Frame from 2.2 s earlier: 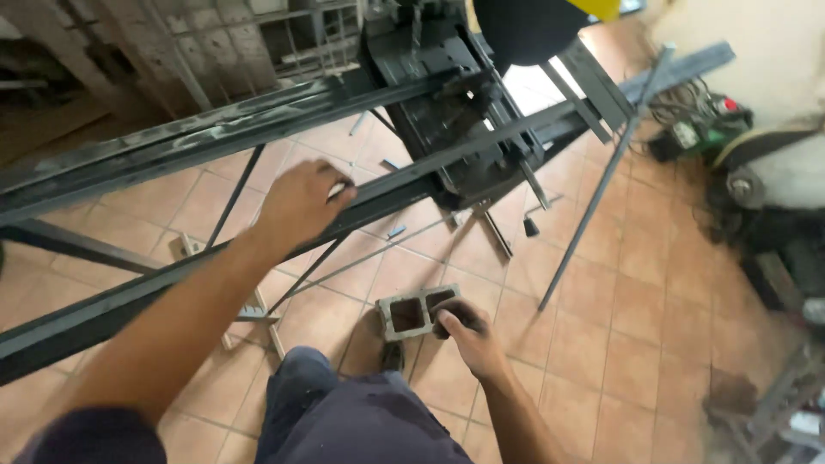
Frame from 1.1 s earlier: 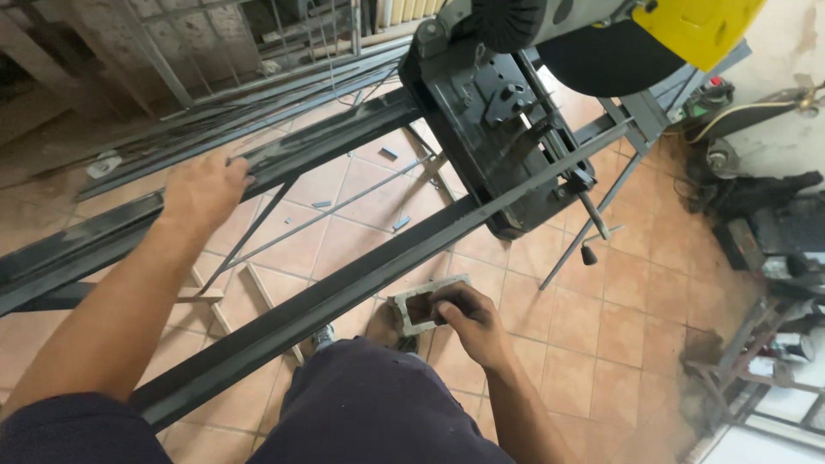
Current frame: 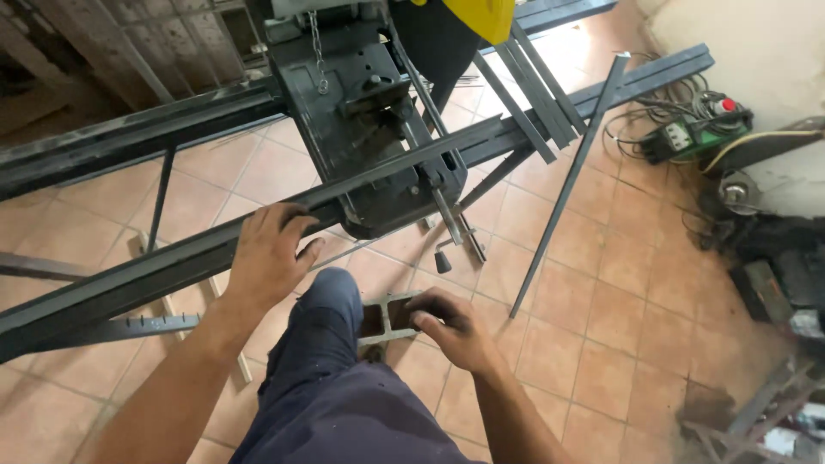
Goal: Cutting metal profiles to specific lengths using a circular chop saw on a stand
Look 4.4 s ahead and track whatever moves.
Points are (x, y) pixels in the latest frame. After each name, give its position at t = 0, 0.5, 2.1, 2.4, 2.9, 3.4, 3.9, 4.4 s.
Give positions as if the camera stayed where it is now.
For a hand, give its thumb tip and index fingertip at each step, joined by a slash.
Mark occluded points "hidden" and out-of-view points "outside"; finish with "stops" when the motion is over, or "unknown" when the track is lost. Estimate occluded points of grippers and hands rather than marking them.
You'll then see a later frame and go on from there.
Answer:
long grey steel angle bar: (226, 237) (226, 237) (226, 237) (226, 237) (183, 252) (118, 265) stops
chop saw with yellow guard: (393, 58) (393, 58) outside outside outside outside (388, 11) (409, 75)
left hand: (323, 242)/(314, 220) (328, 86)/(330, 70) unknown
right hand: (413, 312)/(406, 306) (460, 137)/(451, 125) outside outside outside unknown

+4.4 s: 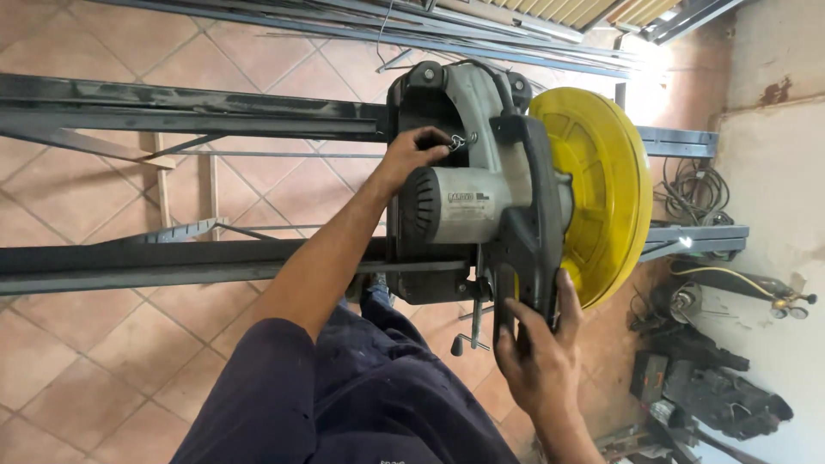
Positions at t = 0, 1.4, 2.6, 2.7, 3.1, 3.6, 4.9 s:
long grey steel angle bar: (206, 272) (206, 272) outside outside outside (554, 434) (473, 381)
chop saw with yellow guard: (509, 193) (510, 200) (540, 383) stops
left hand: (446, 150)/(448, 143) (435, 136)/(429, 131) (430, 454)/(396, 438) (441, 459)/(409, 449) outside outside (487, 362)/(495, 368)
right hand: (507, 329)/(510, 302) (509, 326)/(517, 300) outside outside outside (476, 443)/(469, 427) outside/(443, 459)

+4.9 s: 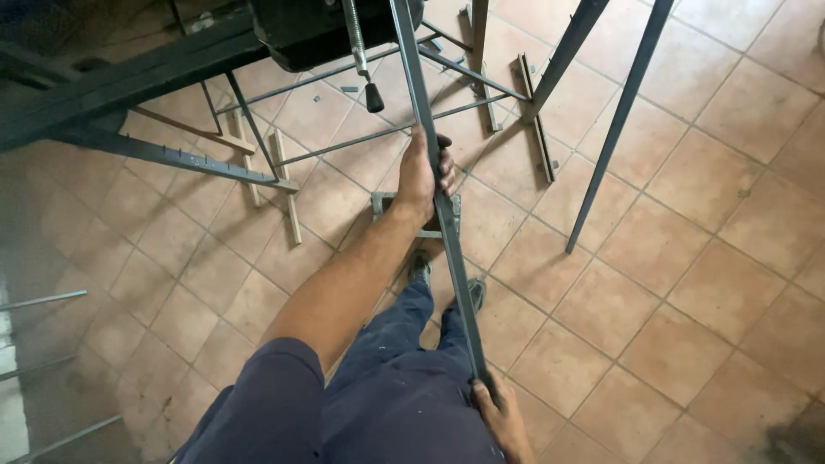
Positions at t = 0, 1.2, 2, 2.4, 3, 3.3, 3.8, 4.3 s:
long grey steel angle bar: (441, 196) (436, 176) (438, 172) (434, 147) (428, 131) (429, 139) stops
left hand: (415, 127)/(446, 148) (414, 108)/(444, 132) (416, 118)/(447, 141) (417, 116)/(448, 132) (410, 83)/(439, 101) (407, 81)/(437, 102) (408, 74)/(432, 100) (407, 74)/(433, 99)
right hand: (477, 383)/(480, 366) (474, 378)/(469, 370) (474, 368)/(474, 356) (473, 333)/(474, 343) (474, 344)/(476, 355) (471, 344)/(471, 352) (468, 338)/(467, 344) (465, 333)/(469, 347)

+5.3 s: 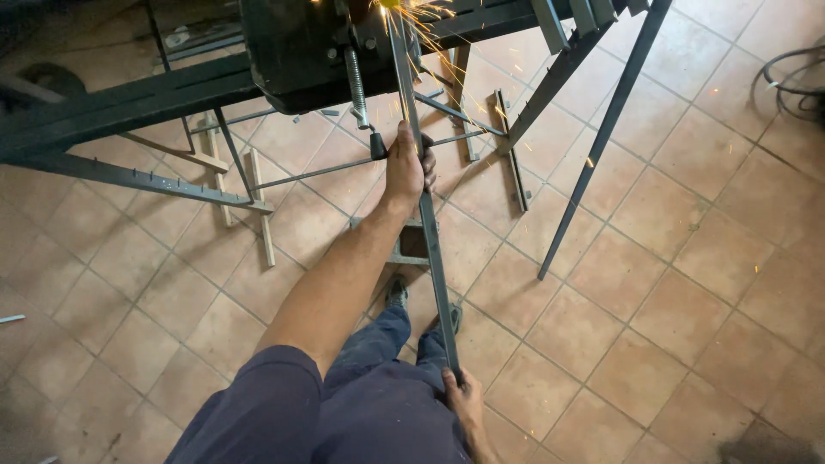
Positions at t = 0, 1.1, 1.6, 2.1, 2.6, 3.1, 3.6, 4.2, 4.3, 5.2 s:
left hand: (402, 123)/(422, 152) (405, 124)/(431, 144) (405, 123)/(431, 143) (403, 122)/(429, 143) (404, 122)/(431, 143) (402, 122)/(429, 143) (401, 117)/(428, 138) stops
right hand: (446, 369)/(447, 380) (439, 313)/(435, 318) (437, 312)/(436, 325) (439, 309)/(436, 320) (438, 311)/(432, 315) stops

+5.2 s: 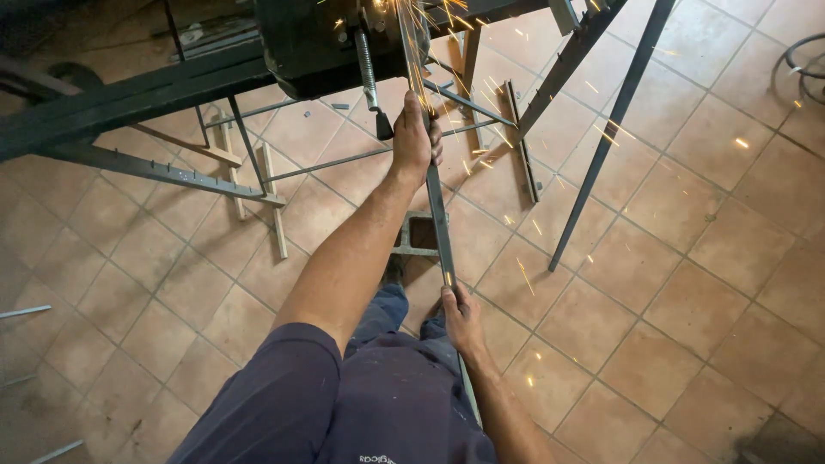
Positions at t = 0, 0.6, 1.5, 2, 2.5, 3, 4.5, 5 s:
left hand: (411, 93)/(438, 115) (409, 95)/(435, 116) (413, 114)/(438, 130) (412, 110)/(437, 127) (409, 101)/(434, 125) (408, 104)/(434, 127) (408, 89)/(437, 112) (408, 87)/(437, 109)

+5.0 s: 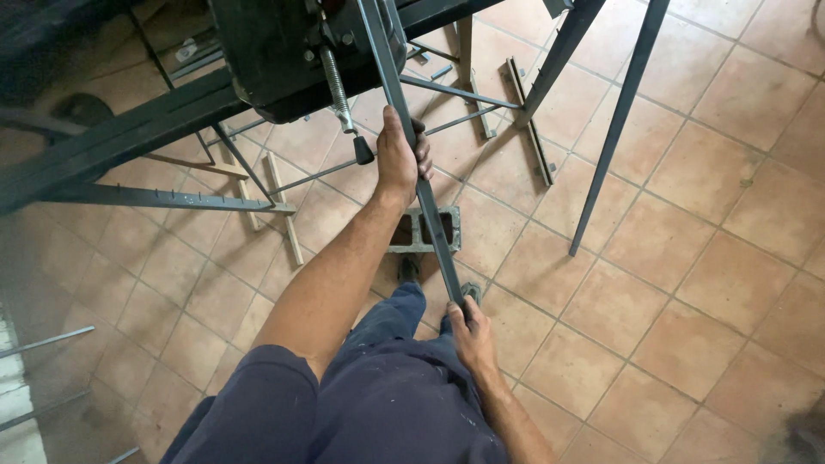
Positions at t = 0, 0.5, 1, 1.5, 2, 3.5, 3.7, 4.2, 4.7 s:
long grey steel angle bar: (423, 187) (425, 190) (427, 192) (706, 219) (541, 354) (466, 293) stops
left hand: (387, 107)/(422, 126) (387, 107)/(422, 126) (391, 117)/(426, 136) (532, 330)/(534, 278) (501, 357)/(471, 331) (462, 290)/(442, 240) (462, 291)/(443, 241) (459, 290)/(438, 242) (457, 294)/(436, 245)
right hand: (451, 307)/(453, 316) (453, 306)/(454, 314) (455, 308)/(457, 309) (633, 311)/(609, 313) (704, 406)/(717, 409) (503, 403)/(504, 425) (502, 405)/(503, 427) (498, 409)/(500, 431) (498, 410)/(500, 433)

